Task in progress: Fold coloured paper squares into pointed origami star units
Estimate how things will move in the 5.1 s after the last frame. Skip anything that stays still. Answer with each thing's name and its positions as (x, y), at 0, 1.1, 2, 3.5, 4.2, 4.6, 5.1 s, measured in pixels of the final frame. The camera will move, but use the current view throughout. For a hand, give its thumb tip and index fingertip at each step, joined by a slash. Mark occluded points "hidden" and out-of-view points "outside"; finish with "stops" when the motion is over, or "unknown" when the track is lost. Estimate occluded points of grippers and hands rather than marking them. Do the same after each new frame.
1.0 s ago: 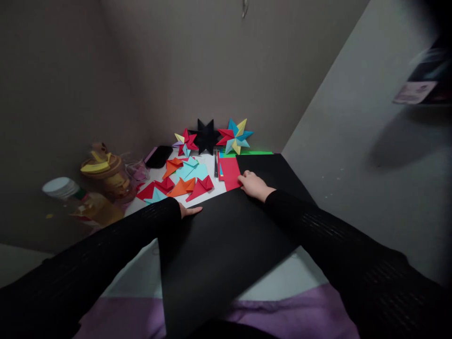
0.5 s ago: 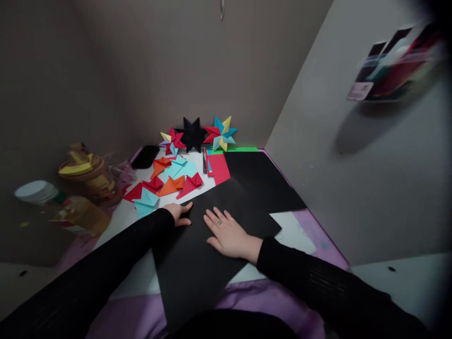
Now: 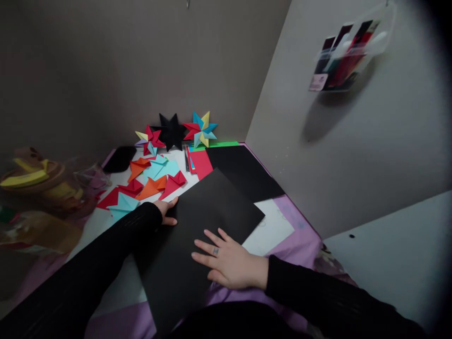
large black paper sheet: (194, 243) (194, 240) (201, 223) (207, 219) (207, 214) (203, 217) (204, 217)
left hand: (175, 221)/(176, 196) (174, 221)/(176, 196) (185, 216)/(176, 192) stops
right hand: (207, 280)/(193, 256) (263, 210)/(263, 199) (237, 206)/(234, 188) (200, 245)/(185, 228) unknown

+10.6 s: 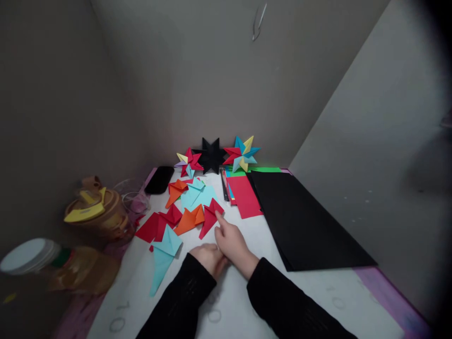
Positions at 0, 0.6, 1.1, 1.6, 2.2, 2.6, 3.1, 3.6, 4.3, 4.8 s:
red folded origami unit: (211, 216) (221, 214) stops
orange folded origami unit: (190, 219) (197, 211) (195, 216) stops
stack of light blue and green paper squares: (206, 197) (206, 197) (206, 197) (206, 197) (206, 197) (206, 201) (205, 198) (207, 195) (208, 196) (217, 192)
right hand: (219, 227)/(220, 209) (233, 223)/(221, 212) (201, 267)/(191, 245) (193, 299)/(181, 261) (216, 190)/(213, 187) (204, 187)/(206, 185) (209, 190)/(211, 187) (209, 187)/(208, 184) (211, 188)/(213, 181) (221, 181)/(217, 174)

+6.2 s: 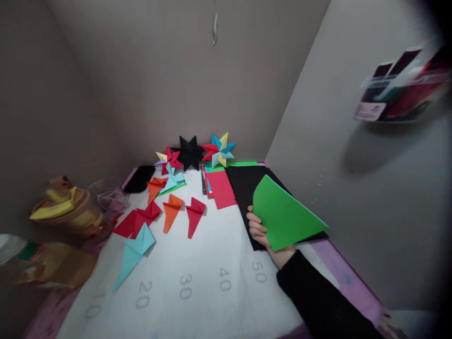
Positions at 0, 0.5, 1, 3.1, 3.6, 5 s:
stack of light blue and green paper squares: (284, 215) (287, 219) (237, 211) (231, 226) (230, 231) (265, 197)
green paper square: hidden hidden hidden (221, 231) (214, 231) (204, 254)
right hand: (259, 213)/(253, 213) (262, 212)/(253, 211) (243, 205)/(241, 208) (225, 227)/(226, 225) (231, 223)/(233, 226) (228, 259)/(217, 257)

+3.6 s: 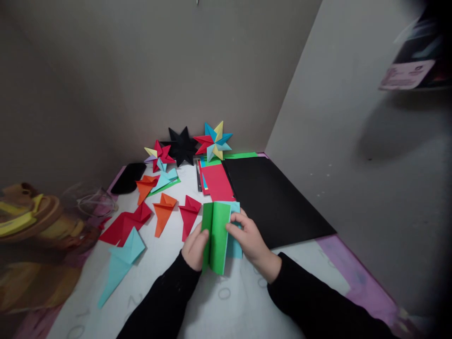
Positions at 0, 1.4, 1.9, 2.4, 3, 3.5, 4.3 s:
stack of light blue and green paper squares: (227, 232) (265, 191) stops
green paper square: (208, 235) (198, 263) (208, 255) (209, 252) (212, 245) (211, 251) (212, 253)
left hand: (208, 228)/(213, 218) (180, 242)/(186, 224) (189, 251)/(199, 241) unknown
right hand: (227, 225)/(230, 229) (224, 268)/(211, 268) (228, 244)/(226, 248) (231, 241)/(226, 245) (228, 240)/(228, 238) (226, 242)/(227, 240) (233, 237)/(240, 242)

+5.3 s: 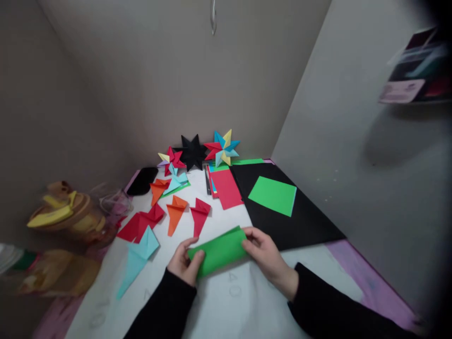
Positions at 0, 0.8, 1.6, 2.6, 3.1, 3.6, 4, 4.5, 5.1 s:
green paper square: (218, 251) (218, 260) (221, 259) (209, 265) (201, 270) (206, 274) (207, 276) (211, 280) (223, 285)
left hand: (202, 249)/(196, 240) (205, 266)/(195, 248) (201, 255)/(203, 250) (196, 285)/(189, 268) (189, 280)/(184, 273) (192, 287)/(186, 278) (188, 290)/(185, 279) (184, 288)/(170, 299) (212, 282)/(210, 278)
right hand: (242, 241)/(240, 239) (239, 242)/(243, 233) (245, 248)/(242, 258) (234, 257)/(243, 261) (231, 267)/(241, 271) (239, 270)/(243, 262) (239, 267)/(245, 270) (239, 263)/(248, 268) (236, 278)/(243, 281)

